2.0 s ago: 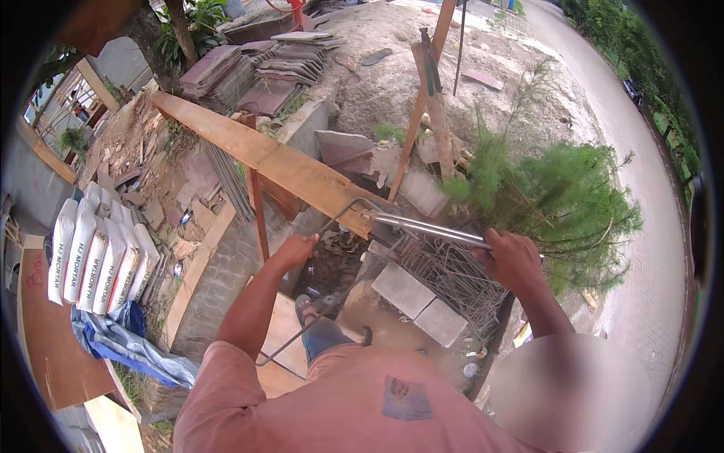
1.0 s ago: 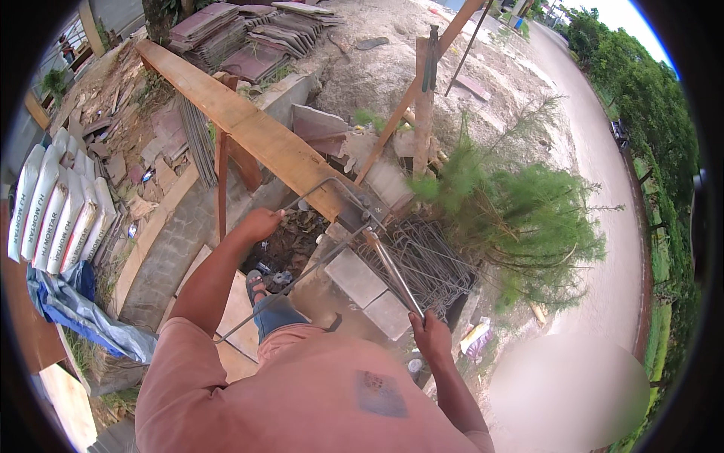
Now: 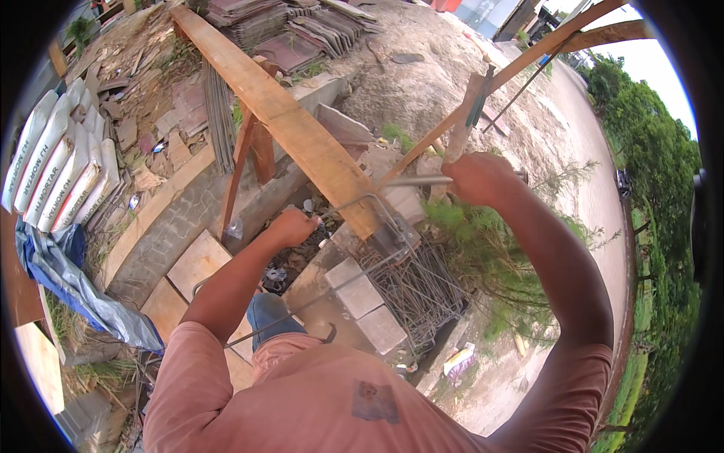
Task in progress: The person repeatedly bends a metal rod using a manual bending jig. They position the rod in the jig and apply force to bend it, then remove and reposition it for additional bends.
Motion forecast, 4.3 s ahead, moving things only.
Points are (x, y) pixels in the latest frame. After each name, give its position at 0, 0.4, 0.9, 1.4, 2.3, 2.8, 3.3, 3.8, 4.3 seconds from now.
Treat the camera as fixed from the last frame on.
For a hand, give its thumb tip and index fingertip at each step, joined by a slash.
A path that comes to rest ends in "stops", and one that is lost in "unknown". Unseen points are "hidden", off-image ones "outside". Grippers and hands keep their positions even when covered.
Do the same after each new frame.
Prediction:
chrome rebar bending lever: (436, 180) (432, 181) (427, 173) (427, 325) (461, 274) (456, 243) (449, 233) stops
right hand: (457, 187)/(452, 175) (467, 183)/(462, 176) (468, 208)/(474, 203) (441, 365)/(450, 364) (471, 281)/(477, 275) (468, 250)/(473, 244) (463, 235)/(465, 229) stops

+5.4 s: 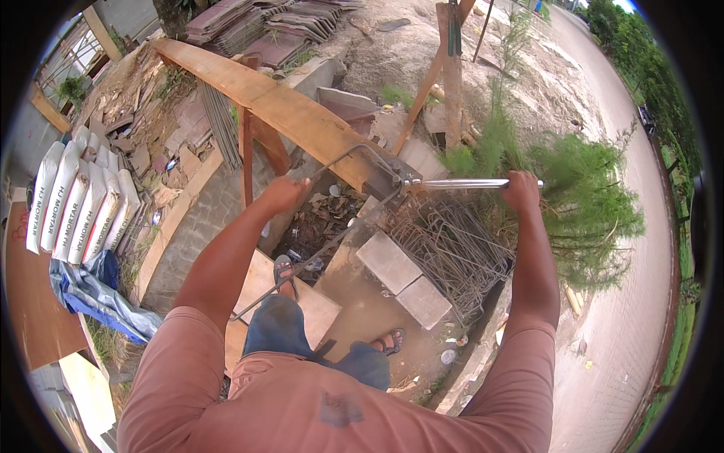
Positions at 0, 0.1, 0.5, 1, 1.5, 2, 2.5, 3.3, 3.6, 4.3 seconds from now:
chrome rebar bending lever: (466, 183) (470, 196) (457, 240) (433, 258) (431, 234) (422, 258) (458, 235) (417, 436) (420, 413) (427, 417)
steel rebar rod: (390, 196) (389, 194) (398, 189) (393, 205) (389, 206) (380, 205) (368, 206) (419, 312) (449, 258) (425, 264)
left hand: (310, 181)/(293, 196) (311, 180)/(296, 197) (322, 169)/(310, 187) (353, 201)/(353, 171) (433, 311)/(435, 307) (295, 220)/(284, 190) (241, 268)/(228, 282) (398, 309)/(387, 303) (425, 267)/(414, 265) (455, 293)/(444, 286)
right hand: (507, 185)/(510, 183) (511, 206)/(515, 205) (477, 288)/(489, 293) (440, 315)/(453, 328) (436, 330)/(443, 331) (431, 328)/(439, 331) (452, 290)/(457, 294) (397, 448)/(395, 451) (407, 430)/(404, 435) (408, 436)/(405, 440)

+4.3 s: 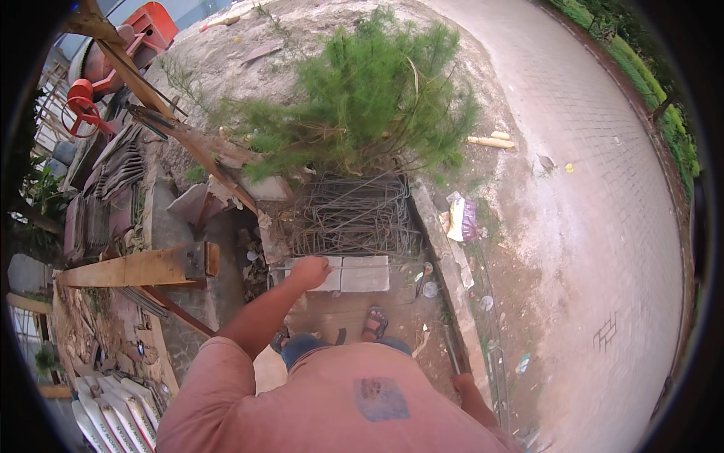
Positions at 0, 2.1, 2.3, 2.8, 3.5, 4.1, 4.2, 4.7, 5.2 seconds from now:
chrome rebar bending lever: (454, 351) (146, 242) (147, 237) (150, 234) (147, 242) (138, 250) (140, 249) (239, 277) (245, 270)
steel rebar rod: hidden hidden (152, 310) (164, 313) (148, 336) (123, 350) (129, 346) (163, 341) (127, 338)
left hand: (332, 268)/(322, 270) (202, 340)/(209, 342) (186, 326)/(192, 326) (205, 329)/(210, 331) (179, 352)/(184, 350) (134, 352)/(137, 348) (148, 348)/(151, 344) (208, 346)/(218, 343) (200, 361)/(209, 360)
right hand: (454, 378)/(455, 382) (163, 254)/(156, 235) (161, 257)/(153, 236) (161, 259)/(157, 234) (168, 252)/(156, 234) (159, 245)/(157, 236) (160, 244)/(160, 236) (279, 279)/(284, 270) (284, 274)/(290, 263)

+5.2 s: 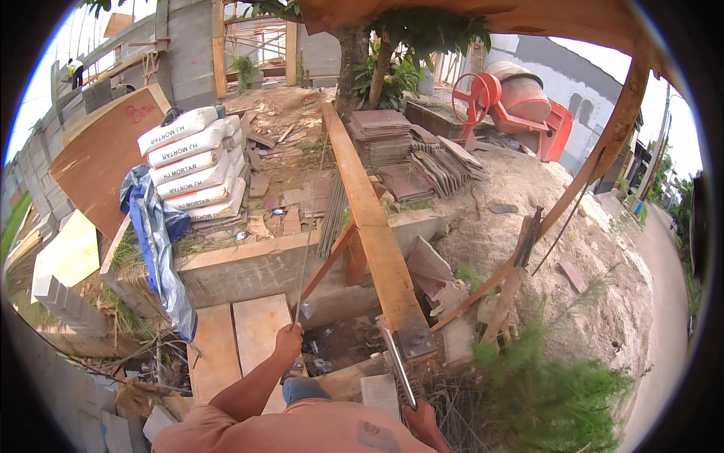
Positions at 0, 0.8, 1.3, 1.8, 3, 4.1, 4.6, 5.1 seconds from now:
chrome rebar bending lever: (399, 368) (447, 343) (464, 423) (453, 368) (456, 434) (443, 412) (469, 394) (473, 366)
steel rebar rod: (309, 232) (393, 288) (413, 346) (409, 315) (409, 337) (410, 362) stops
left hand: (298, 325)/(301, 335) (426, 366)/(424, 372) (398, 396)/(390, 400) (400, 336)/(395, 337) (404, 291)/(398, 273) stops
right hand: (403, 408)/(411, 409) (426, 395)/(431, 396) outside (429, 409)/(436, 412) outside (466, 443)/(471, 440) (502, 401)/(505, 398) (509, 354)/(510, 351)

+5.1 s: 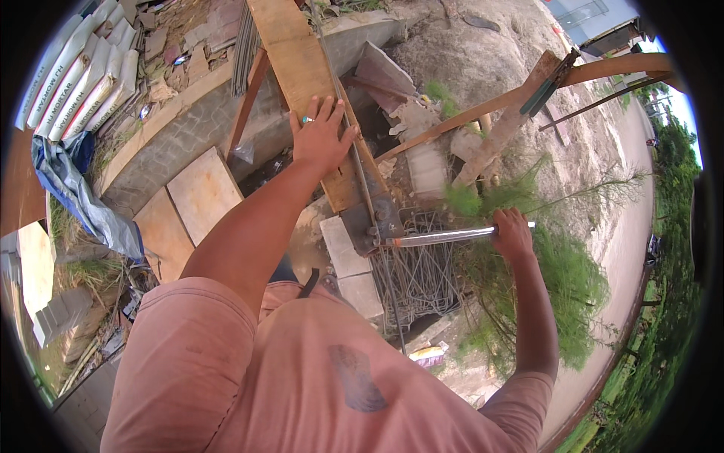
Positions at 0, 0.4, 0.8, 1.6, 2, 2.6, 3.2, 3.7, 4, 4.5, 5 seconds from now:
chrome rebar bending lever: (452, 236) (447, 252) (447, 257) (447, 246) (442, 225) (457, 224) (456, 237) (442, 256) (433, 269) (415, 293) (402, 292)
steel rebar rod: (374, 226) (374, 231) hidden hidden (363, 230) (366, 257) (366, 257) (363, 315) (365, 320) (330, 214) (342, 195)
right hand: (498, 229)/(500, 227) (493, 270)/(498, 267) (488, 266)/(494, 262) (486, 248)/(487, 245) (474, 237)/(479, 233) (488, 233)/(492, 230) (491, 251)/(493, 250) (508, 267)/(516, 266) (512, 272)/(523, 271) (427, 340)/(441, 341) (407, 344)/(417, 345)

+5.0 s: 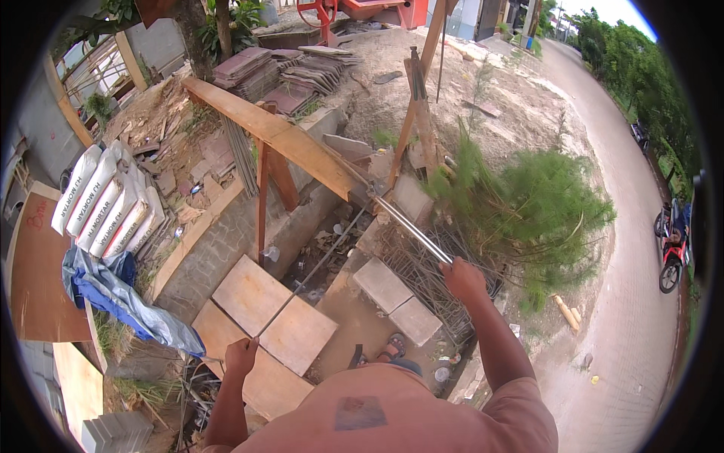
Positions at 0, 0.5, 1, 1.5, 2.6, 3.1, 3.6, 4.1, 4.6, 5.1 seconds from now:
chrome rebar bending lever: (414, 230) (412, 237) (405, 241) (401, 247) (454, 190) (453, 221) (451, 215) (432, 208) (428, 208) (426, 220)
steel rebar rod: (353, 223) (350, 231) (359, 211) (364, 221) (369, 184) (362, 201) (365, 201) (356, 192) stops
left hand: (257, 340)/(249, 351) (248, 345)/(242, 360) (226, 296)/(217, 305) (273, 283)/(267, 286) (305, 263)/(293, 277) (298, 255)/(289, 267) (290, 235)/(283, 254) (283, 226)/(274, 243) (283, 221)/(273, 236) (283, 222)/(275, 237)
right hand: (444, 265)/(456, 269) (439, 276)/(455, 280) (427, 287)/(436, 292) (419, 298)/(432, 303) (468, 247)/(473, 251) (447, 271)/(452, 273) (445, 265)/(450, 266) (432, 254)/(438, 255) (425, 252)/(432, 254) (437, 266)/(449, 266)

